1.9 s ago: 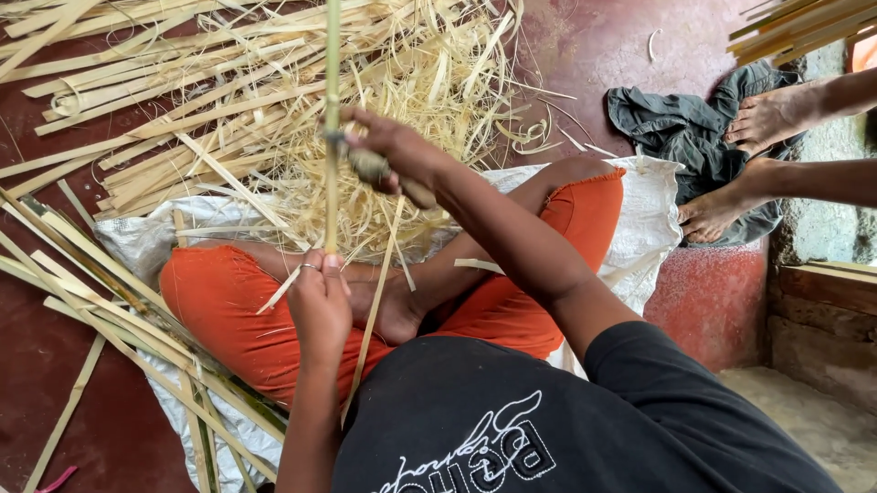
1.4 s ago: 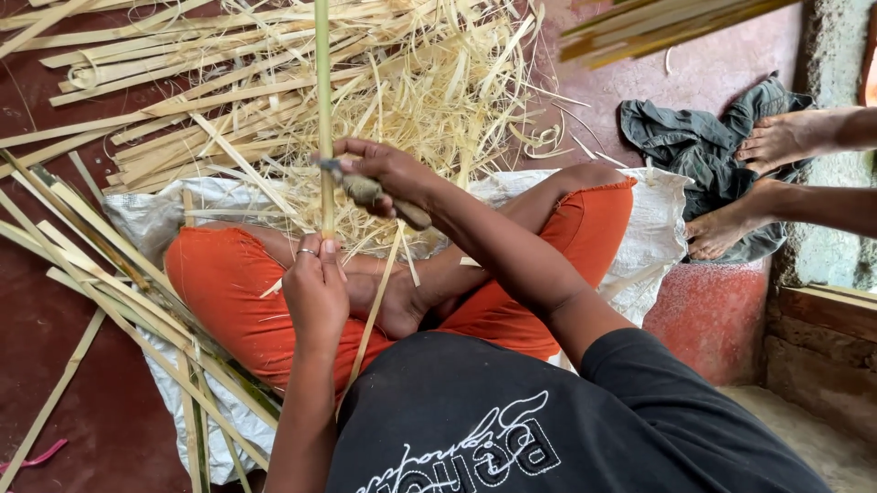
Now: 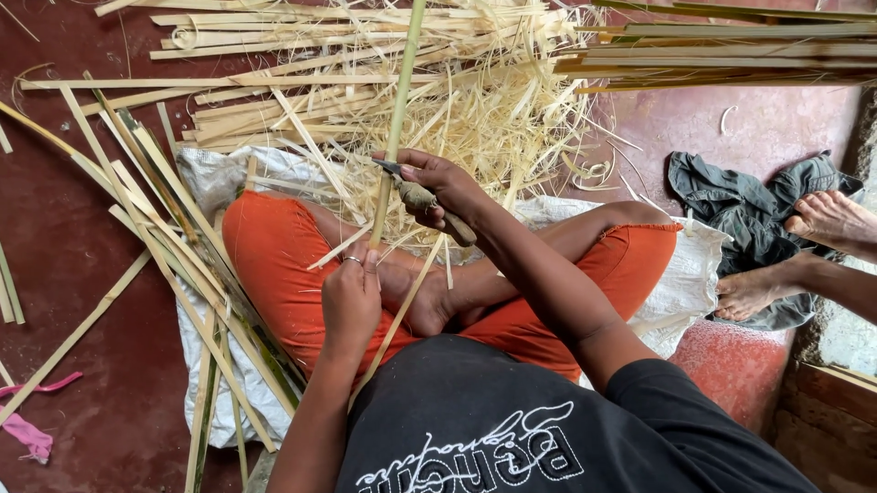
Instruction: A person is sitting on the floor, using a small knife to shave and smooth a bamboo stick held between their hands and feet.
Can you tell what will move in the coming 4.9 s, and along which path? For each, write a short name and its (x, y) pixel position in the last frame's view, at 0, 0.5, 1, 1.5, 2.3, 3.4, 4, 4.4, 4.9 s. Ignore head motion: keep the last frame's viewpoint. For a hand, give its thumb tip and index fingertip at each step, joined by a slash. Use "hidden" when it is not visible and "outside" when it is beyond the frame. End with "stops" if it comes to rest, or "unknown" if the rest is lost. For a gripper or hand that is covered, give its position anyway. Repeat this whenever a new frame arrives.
small knife with wrapped handle: (422, 200) (440, 186) (495, 105) (452, 164) (498, 149) (459, 242) (507, 191) (636, 96) (606, 111)
green bamboo strip: (396, 130) (410, 141) (421, 184) (399, 172) (208, 140) (199, 225) (173, 242) (173, 208) (173, 208)
left hand: (373, 250)/(376, 260) (388, 249)/(383, 246) (377, 285)/(375, 286) (365, 277)/(364, 271) (239, 246)/(239, 233) (204, 245)/(228, 258) (223, 287)/(202, 293) (261, 237)/(237, 235) (258, 238)/(235, 236)
right hand: (405, 167)/(385, 156) (425, 148)/(413, 132) (485, 66)/(463, 59) (435, 126)/(425, 131) (490, 110)/(474, 107) (446, 215)/(436, 214) (497, 170)/(487, 145) (603, 95)/(617, 89) (591, 79)/(588, 87)

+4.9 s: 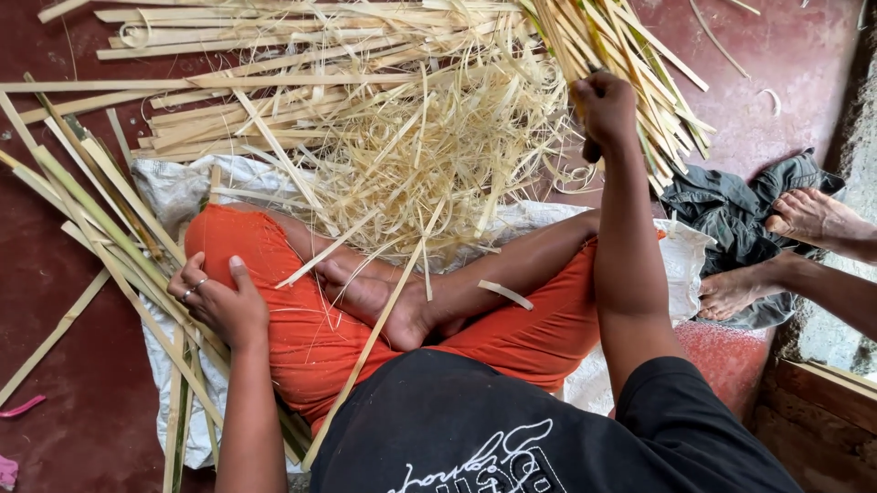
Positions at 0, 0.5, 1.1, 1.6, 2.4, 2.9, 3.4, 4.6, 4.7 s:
small knife with wrapped handle: (593, 116) (556, 84) (465, 142) (434, 253) (433, 254) (464, 197) (458, 192) (431, 224) (442, 198)
pale yellow bamboo strip: (589, 48) (535, 77) (429, 126) (421, 133) (415, 150) (429, 193) (416, 219) (389, 225) (396, 240)
left hand: (230, 260)/(205, 259) (261, 253)/(235, 247) (405, 228)/(410, 222) (389, 229)/(394, 228) (387, 247)/(399, 254) (400, 293)/(407, 301) (399, 281)/(407, 300) (386, 240)/(391, 249) (395, 255)/(399, 263)
right hand: (577, 83)/(574, 91) (542, 33)/(537, 54) (461, 105)/(459, 84) (426, 228)/(408, 210) (417, 225)/(390, 205) (448, 175)/(431, 156) (443, 165)/(423, 155) (414, 193)/(401, 174) (427, 172)/(416, 154)

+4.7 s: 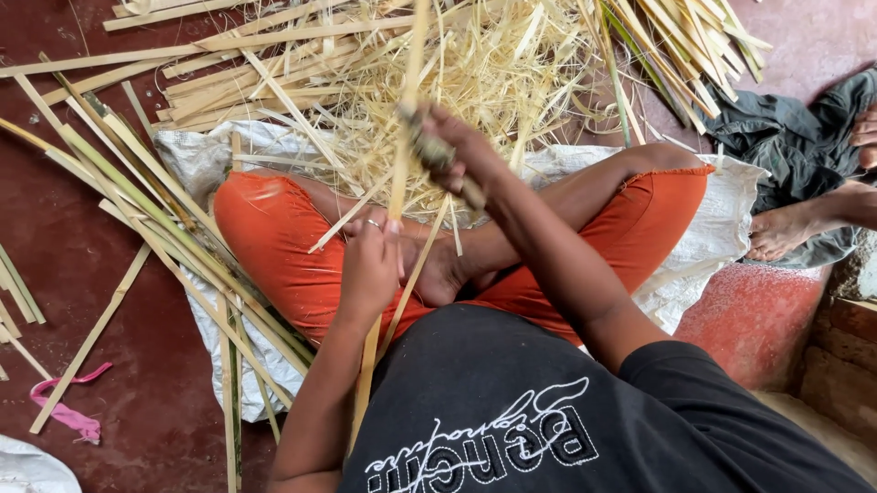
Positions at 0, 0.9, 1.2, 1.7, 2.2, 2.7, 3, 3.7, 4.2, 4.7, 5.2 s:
small knife with wrapped handle: (440, 156) (459, 135) (449, 157) (499, 111) (458, 194) (476, 180) (459, 213) (481, 159) (583, 46) (436, 200) (456, 158)
pale yellow bamboo strip: (395, 205) (407, 229) (402, 223) (378, 215) (410, 174) (424, 180) (409, 181) (426, 189) (378, 246) (392, 165) (412, 179)
left hand: (393, 220)/(399, 229) (400, 258)/(402, 264) (396, 253)/(396, 256) (373, 255)/(385, 271) (408, 208)/(419, 197) (415, 240)/(429, 239) (408, 236)/(423, 240) (415, 271)/(428, 274) (377, 289)/(386, 294) (384, 185)/(405, 204) (401, 225)/(417, 253)
right hand: (422, 129)/(408, 110) (439, 109)/(429, 106) (424, 134)/(399, 121) (501, 61)/(472, 46) (443, 159)/(419, 144) (456, 148)/(434, 132) (441, 175)/(419, 165) (470, 119)/(452, 107) (541, 18)/(520, 6) (417, 166)/(384, 137) (439, 123)/(420, 113)

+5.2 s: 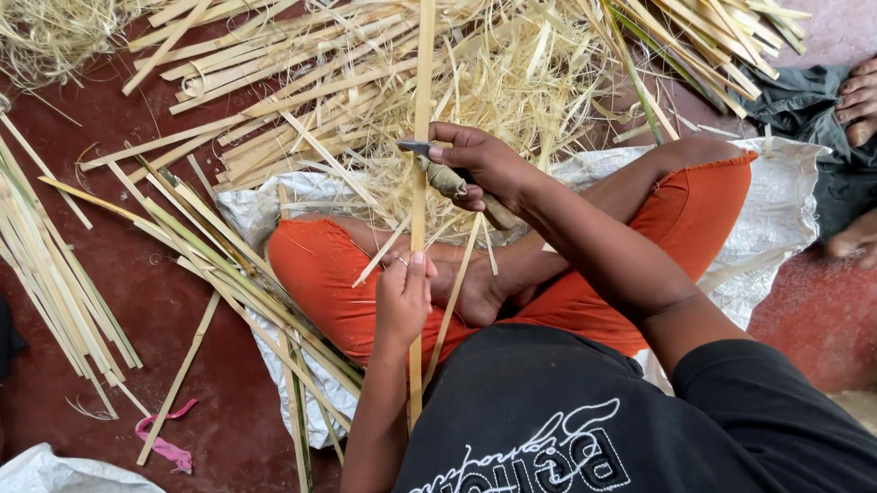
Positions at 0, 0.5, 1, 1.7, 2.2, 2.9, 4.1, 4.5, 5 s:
small knife with wrapped handle: (454, 182) (444, 230) (455, 223) (511, 93) (458, 224) (480, 174) (474, 175) (476, 187) (548, 79)
pale yellow bamboo strip: (419, 205) (400, 204) (411, 219) (437, 229) (418, 200) (433, 224) (420, 232) (421, 232) (370, 254)
left hand: (414, 250)/(433, 274) (406, 248)/(423, 276) (405, 236)/(416, 234) (429, 248)/(434, 252) (416, 234)/(426, 225) (430, 262)/(441, 253) (413, 265)/(425, 293) (414, 269)/(424, 291) (378, 293)/(377, 286)
right hand: (432, 152)/(414, 145) (420, 194)/(404, 187) (433, 197)/(425, 187) (492, 54)/(477, 72) (433, 193)/(414, 179) (467, 134)/(453, 123) (454, 154)/(433, 136) (456, 159)/(440, 149) (552, 32)/outside

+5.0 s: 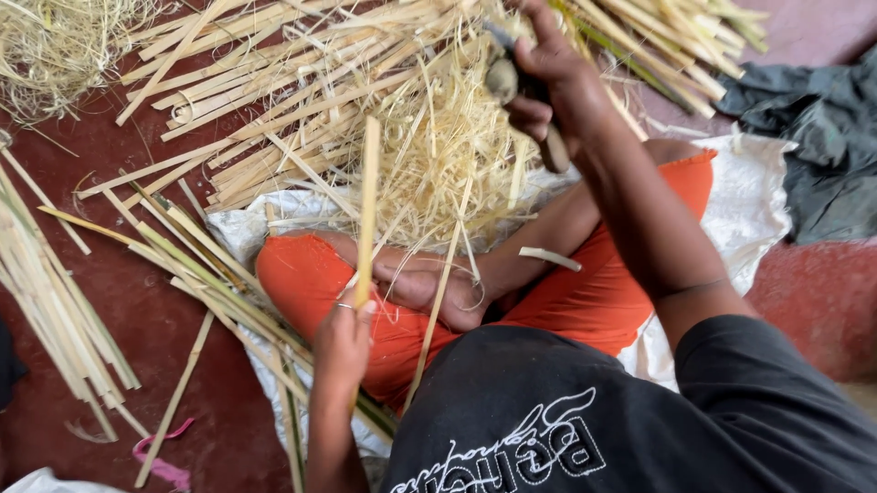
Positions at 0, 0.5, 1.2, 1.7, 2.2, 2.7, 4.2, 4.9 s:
small knife with wrapped handle: (522, 90) (501, 112) (478, 267) (433, 228) (423, 196) (427, 211) (438, 129) outside
pale yellow bamboo strip: (364, 267) (288, 249) (367, 149) (374, 156) (380, 179) (389, 168) (401, 194) (422, 187)
left hand: (373, 306)/(372, 299) (366, 221)/(357, 205) (397, 187)/(393, 180) (384, 223)/(394, 212) (387, 248)/(387, 229) (383, 198)/(401, 195) (397, 238)/(410, 246) (413, 249)/(415, 260)
right hand: (520, 47)/outside (463, 193)/(444, 146) (441, 240)/(446, 243) (414, 205)/(386, 180) (405, 167)/(385, 152) (406, 180)/(389, 166) (423, 103)/(407, 93) outside

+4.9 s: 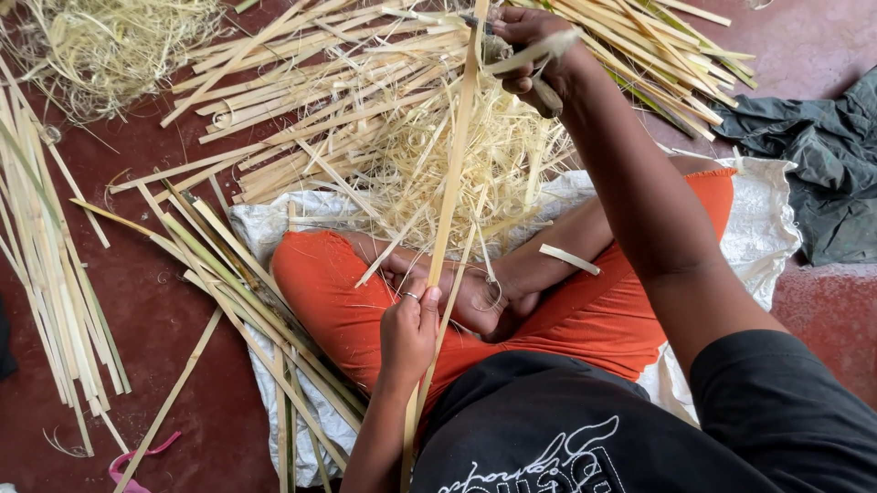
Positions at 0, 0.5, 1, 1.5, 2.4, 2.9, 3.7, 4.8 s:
small knife with wrapped handle: (510, 62) (486, 118) (420, 269) (428, 248) (475, 125) (459, 180) (435, 260) (434, 273)
pale yellow bamboo strip: (443, 233) (375, 237) (380, 247) (389, 255) (424, 249) (427, 243) (384, 224) (390, 247)
left hand: (431, 290)/(432, 301) (377, 275)/(395, 280) (379, 267)/(396, 273) (390, 291)/(408, 295) (419, 303)/(426, 313) (404, 320)/(409, 306) (390, 288)/(411, 293) (393, 305)/(409, 312)
right hand: (499, 32)/(482, 27) (463, 64)/(455, 86) (391, 242)/(363, 226) (399, 225)/(375, 213) (458, 96)/(420, 81) (552, 22)/(537, 45) (409, 230)/(391, 222) (408, 235)/(388, 227)

